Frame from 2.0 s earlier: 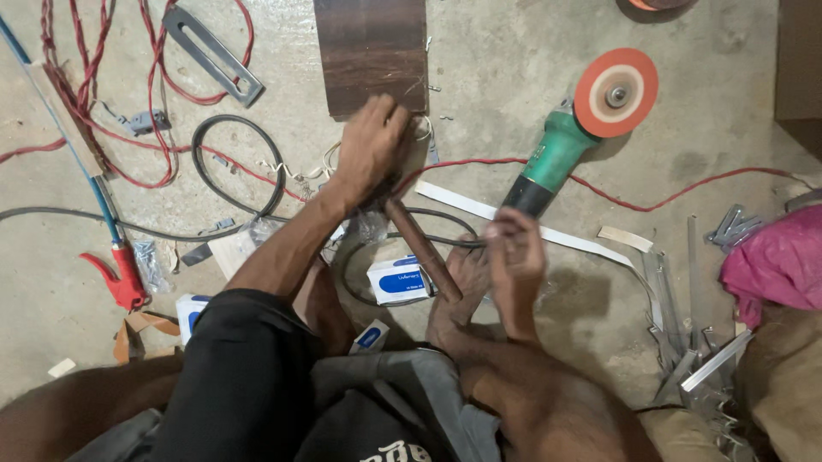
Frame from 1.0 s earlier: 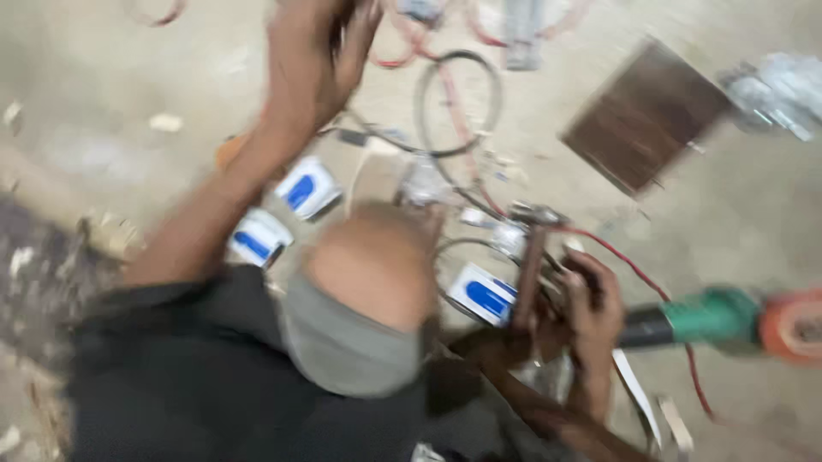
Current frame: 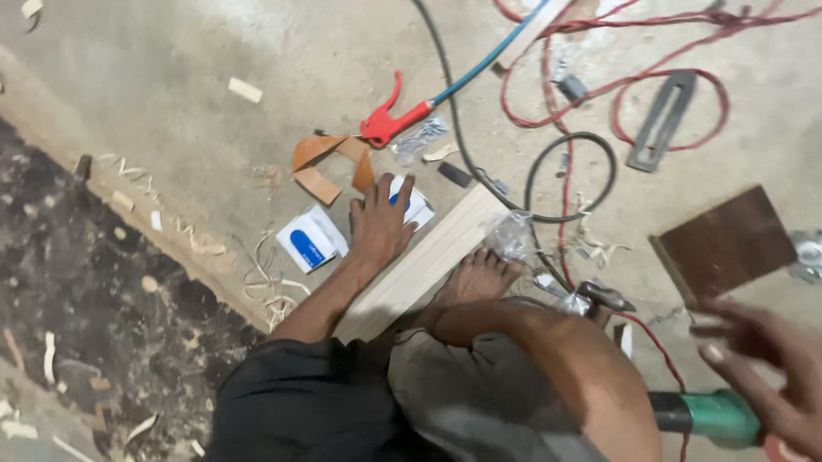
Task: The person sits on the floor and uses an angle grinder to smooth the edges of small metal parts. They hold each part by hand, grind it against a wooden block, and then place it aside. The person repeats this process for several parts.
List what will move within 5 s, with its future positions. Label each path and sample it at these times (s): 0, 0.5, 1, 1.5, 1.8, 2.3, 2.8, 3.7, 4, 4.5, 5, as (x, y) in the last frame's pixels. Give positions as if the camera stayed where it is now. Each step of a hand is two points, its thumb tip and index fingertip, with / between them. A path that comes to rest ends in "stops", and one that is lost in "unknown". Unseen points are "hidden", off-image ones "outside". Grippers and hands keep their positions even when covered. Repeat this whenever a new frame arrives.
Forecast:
blue and white cardboard box: (408, 203) (549, 183) (572, 184) (584, 187) (581, 187) (563, 185) (614, 186) (727, 187) stops
clear plastic bag of roller hardware: hidden hidden (572, 178) (576, 172) (579, 168) (550, 170) (522, 157) (600, 192) (604, 152) (611, 187) (600, 155)
left hand: (407, 224)/(400, 177) (531, 180)/(541, 157) (561, 150)/(571, 151) (590, 164)/(595, 158) (552, 123)/(552, 143) (521, 151)/(510, 128) (513, 151)/(507, 129) (582, 167)/(567, 156) (598, 215)/(600, 206) (602, 204)/(603, 163) (601, 185)/(609, 167)
right hand: (704, 344)/(701, 297) (549, 166)/(553, 137) (590, 174)/(595, 148) (618, 167)/(606, 150) (640, 167)/(591, 149) (620, 161)/(593, 134) (594, 181)/(639, 149) (649, 178)/(620, 158) (659, 174)/(614, 155) (659, 179)/(613, 171) (608, 183)/(610, 142)

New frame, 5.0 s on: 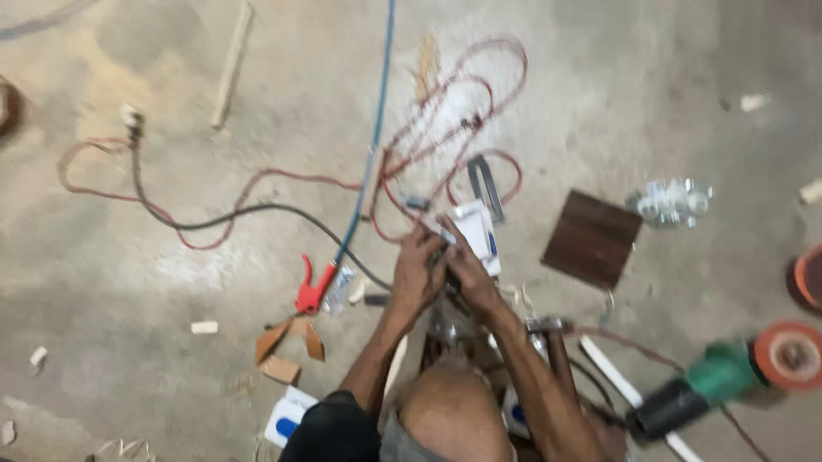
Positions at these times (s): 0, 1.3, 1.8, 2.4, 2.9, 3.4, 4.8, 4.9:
clear plastic bag of roller hardware: (438, 234) (425, 235) (443, 231) (436, 234) (448, 238) (454, 247) (436, 283) (433, 284)
left hand: (448, 251)/(445, 238) (444, 271)/(436, 260) (452, 314)/(443, 307) (427, 251)/(426, 241) (445, 249)/(445, 241) (464, 269)/(447, 238) (430, 258)/(417, 248) (430, 255)/(417, 248)
right hand: (452, 248)/(446, 223) (448, 222)/(436, 243) (458, 202)/(444, 214) (460, 208)/(442, 217) (469, 211)/(448, 210) (459, 216)/(450, 206) (446, 266)/(419, 253) (444, 253)/(416, 247)

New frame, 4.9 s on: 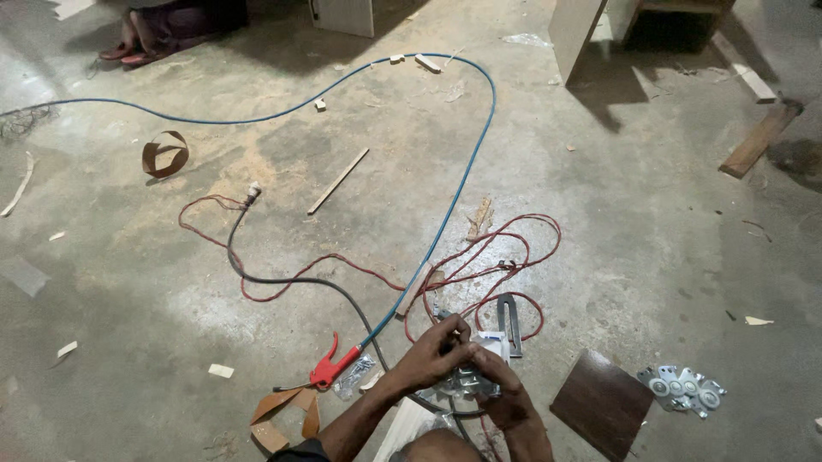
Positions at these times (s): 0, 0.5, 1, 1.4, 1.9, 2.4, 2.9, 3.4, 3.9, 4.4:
clear plastic bag of roller hardware: (467, 379) (481, 353) (467, 366) (479, 345) (464, 335) (571, 315) (638, 292) (638, 288) (627, 283) (641, 303)
metal bracket with white roller wheel: hidden hidden hidden hidden hidden (545, 314) (577, 299) stops
left hand: (473, 349)/(463, 341) (465, 292)/(452, 296) (460, 332)/(453, 338) (456, 337)/(451, 331) (435, 336)/(447, 327) (542, 296)/(540, 298) (572, 286)/(568, 277) (608, 286)/(616, 282) (611, 285)/(609, 285) (585, 275)/(581, 262)
right hand: (483, 354)/(458, 346) (518, 327)/(501, 331) (476, 363)/(474, 353) (486, 339)/(483, 325) (457, 354)/(472, 318) (611, 314)/(601, 313) (654, 294)/(655, 297) (659, 281)/(651, 300) (641, 280)/(634, 287) (677, 303)/(683, 304)

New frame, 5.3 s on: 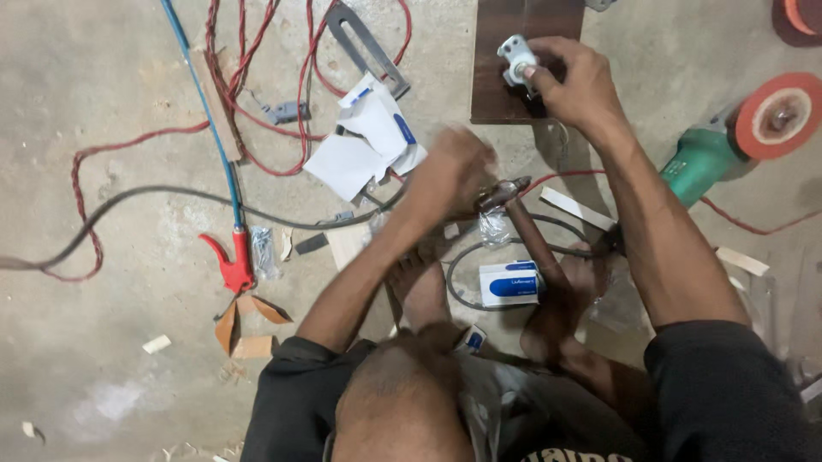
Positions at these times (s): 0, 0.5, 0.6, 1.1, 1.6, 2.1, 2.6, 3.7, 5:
metal bracket with white roller wheel: (519, 62) (532, 79) (520, 89) (502, 138) (514, 104) (528, 65) (529, 75) (486, 66) hidden
dark slotted metal plate: (366, 50) (366, 50) (366, 50) (408, 79) (421, 106) (380, 107) (394, 117) (395, 109) hidden
left hand: (479, 153)/(485, 143) (330, 117)/(326, 109) (353, 116)/(351, 104) (385, 72)/(399, 57) (402, 132)/(397, 102) (391, 113)/(386, 89) (403, 114)/(404, 94) (399, 106)/(392, 93) unknown
right hand: (533, 67)/(537, 41) (537, 105)/(555, 85) (510, 109)/(536, 84) (487, 144)/(501, 131) (494, 90)/(488, 86) (527, 93)/(545, 56) (551, 76)/(544, 59) (459, 92)/(515, 51) (523, 63)/(522, 62)

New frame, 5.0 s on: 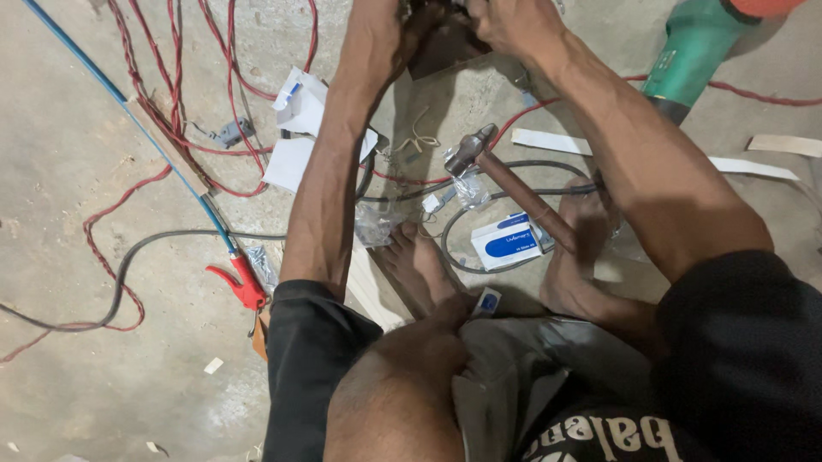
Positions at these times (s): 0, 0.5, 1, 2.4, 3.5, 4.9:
metal bracket with white roller wheel: hidden hidden hidden outside (446, 11) (386, 136)
dark slotted metal plate: hidden hidden hidden (434, 24) (431, 33) (401, 155)
hammer with wooden handle: (514, 189) (514, 189) (514, 189) outside outside hidden
right hand: (485, 12)/(484, 11) (488, 8)/(487, 20) (496, 97)/(522, 97) (554, 37)/outside (545, 55)/outside (390, 104)/(392, 119)

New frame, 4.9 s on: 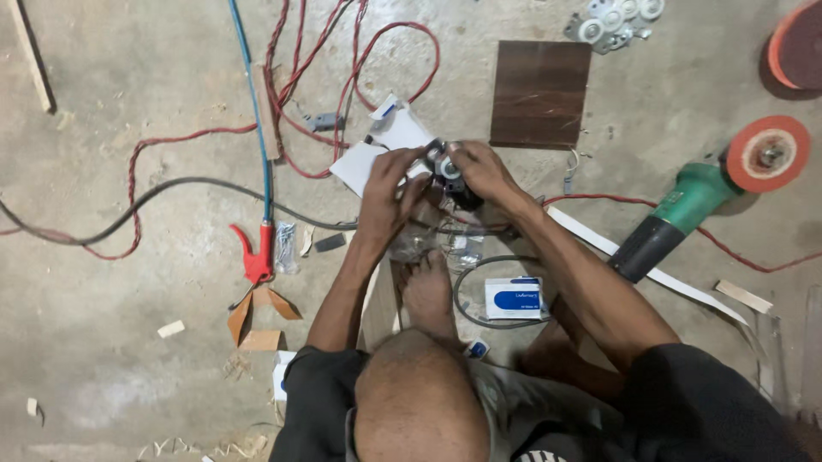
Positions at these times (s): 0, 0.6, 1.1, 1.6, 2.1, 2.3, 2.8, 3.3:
metal bracket with white roller wheel: (448, 168) (447, 193) (446, 191) (444, 194) (439, 200) (440, 198) (453, 194) (436, 208)
dark slotted metal plate: (456, 187) (458, 211) (455, 218) (450, 227) (445, 239) (448, 240) (428, 247) (415, 258)
left hand: (425, 177)/(420, 150) (443, 203)/(433, 187) (436, 211)/(425, 184) (445, 210)/(428, 188) (431, 196)/(426, 192) (430, 194)/(421, 198) (433, 222)/(427, 188) (417, 231)/(409, 209)
right hand: (454, 144)/(448, 156) (443, 162)/(439, 187) (446, 154)/(439, 186) (448, 159)/(445, 193) (449, 155)/(448, 184) (450, 160)/(450, 184) (459, 150)/(458, 184) (438, 161)/(431, 190)

